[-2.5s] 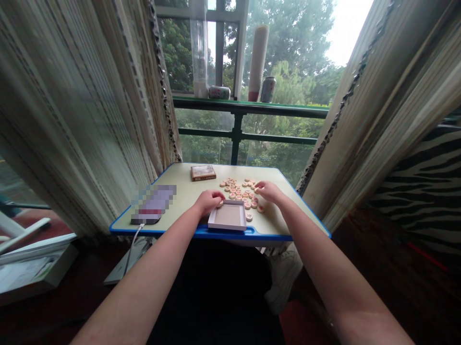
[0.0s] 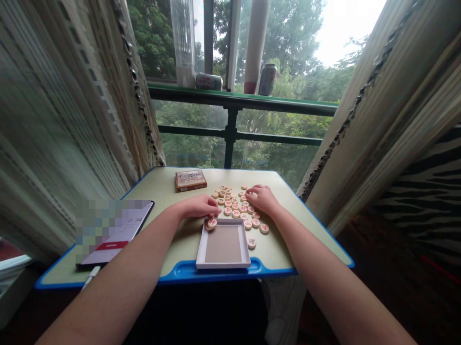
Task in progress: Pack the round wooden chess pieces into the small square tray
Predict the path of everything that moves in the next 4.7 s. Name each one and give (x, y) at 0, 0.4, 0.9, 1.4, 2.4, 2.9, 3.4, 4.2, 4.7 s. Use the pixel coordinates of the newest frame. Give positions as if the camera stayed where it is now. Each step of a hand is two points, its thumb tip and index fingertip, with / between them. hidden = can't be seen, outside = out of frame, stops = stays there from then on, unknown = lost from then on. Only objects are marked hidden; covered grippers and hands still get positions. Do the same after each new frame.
left hand: (223, 212)/(218, 217) (223, 211)/(217, 216) (223, 211)/(218, 216) (219, 198)/(217, 200) (214, 191)/(213, 194) (216, 192)/(214, 195) (214, 192)/(212, 190) (208, 194)/(213, 196) (217, 215)/(215, 212)
right hand: (248, 192)/(248, 191) (251, 193)/(249, 193) (254, 187)/(251, 187) (252, 187)/(251, 190) (242, 187)/(242, 187) (240, 188)/(238, 184) (237, 194)/(232, 192) (239, 189)/(231, 185) (244, 186)/(239, 185)

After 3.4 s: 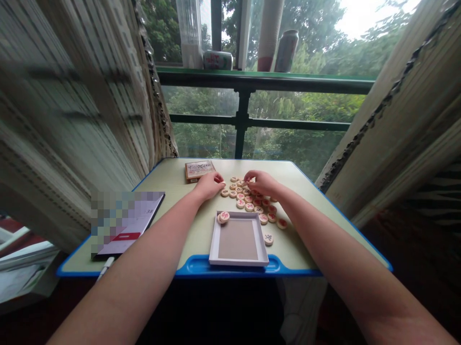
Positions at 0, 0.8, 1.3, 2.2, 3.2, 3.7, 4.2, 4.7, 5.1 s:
round wooden chess piece with red character: hidden hidden hidden hidden hidden hidden (233, 210) (230, 231) (233, 231)
left hand: (225, 184)/(223, 182) (219, 186)/(224, 188) (230, 208)/(227, 205) (224, 224)/(229, 217) (231, 207)/(226, 208) (229, 212)/(227, 214) (230, 217)/(229, 218) (227, 220)/(231, 218) (224, 224)/(229, 218)
right hand: (250, 186)/(244, 184) (252, 181)/(243, 177) (258, 178)/(251, 177) (250, 178)/(247, 179) (236, 193)/(233, 192) (247, 183)/(242, 184) (233, 211)/(232, 210) (232, 238)/(231, 231) (233, 238)/(231, 229)

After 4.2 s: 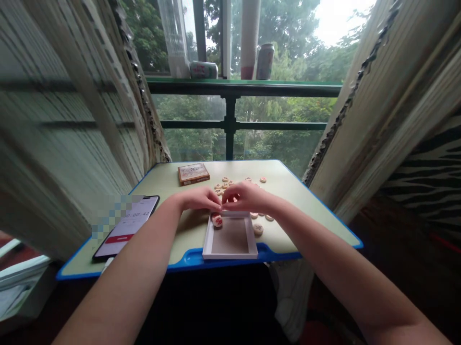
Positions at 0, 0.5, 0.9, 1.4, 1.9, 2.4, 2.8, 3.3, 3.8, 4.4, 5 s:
round wooden chess piece with red character: (225, 205) (223, 225) (225, 224) (227, 224) (222, 216) (217, 215) stops
left hand: (222, 211)/(222, 213) (219, 214)/(223, 213) (217, 218)/(222, 213) (216, 216)/(223, 214) (217, 217)/(222, 213) (223, 193)/(223, 205) (222, 196)/(221, 205) (221, 201)/(220, 207) (214, 197)/(220, 196) (203, 184)/(205, 184) (198, 159)/(196, 161)
right hand: (224, 205)/(224, 204) (224, 229)/(224, 223) (225, 229)/(224, 222) (229, 226)/(232, 224) (221, 222)/(225, 216) (215, 219)/(220, 213) (215, 219)/(217, 212) (218, 221)/(218, 214) (252, 178)/(246, 179) (251, 183)/(245, 184) (254, 184)/(250, 187)

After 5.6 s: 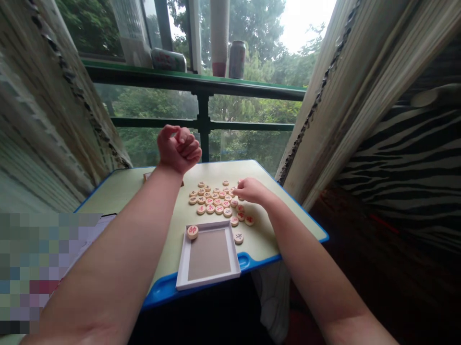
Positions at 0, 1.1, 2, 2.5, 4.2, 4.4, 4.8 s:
left hand: (178, 129)/(178, 144) (183, 170)/(176, 180) (178, 174)/(171, 187) (186, 183)/(180, 192) (184, 184)/(177, 193) (184, 194)/(179, 203) (190, 215)/(190, 218)
right hand: (235, 194)/(239, 200) (245, 217)/(252, 213) (252, 204)/(255, 207) (241, 203)/(243, 197) (229, 187)/(227, 186) (213, 201)/(212, 201) (220, 189)/(219, 188)

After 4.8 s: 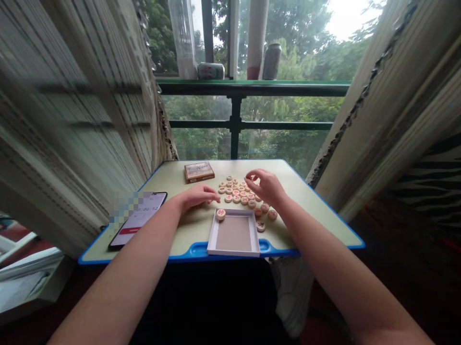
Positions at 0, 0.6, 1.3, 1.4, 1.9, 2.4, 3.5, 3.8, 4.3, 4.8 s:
round wooden chess piece with red character: hidden (231, 215) (228, 219) (228, 218) (224, 219) (223, 219) (219, 218) stops
right hand: (247, 179)/(246, 179) (233, 217)/(232, 216) (234, 219)/(228, 220) (233, 218)/(228, 220) (232, 218)/(229, 217) (228, 222)/(229, 220) (229, 209)/(231, 209) (243, 186)/(238, 186) (236, 190)/(238, 189) (233, 191)/(237, 191)

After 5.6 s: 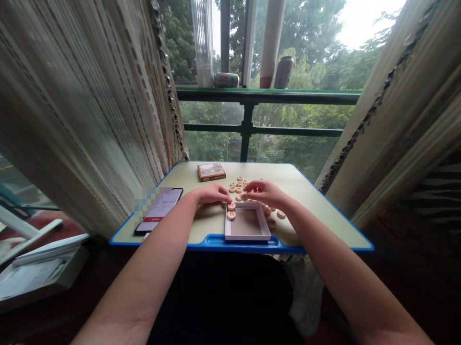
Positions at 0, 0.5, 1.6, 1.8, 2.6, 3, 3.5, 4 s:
round wooden chess piece with red character: (243, 197) (243, 215) (233, 212) stops
right hand: (244, 196)/(244, 194) (244, 216)/(242, 211) (234, 215)/(236, 210) (233, 215)/(235, 210) (232, 215)/(233, 213) (233, 215)/(233, 212) (255, 179)/(254, 186) (266, 179)/(263, 182)

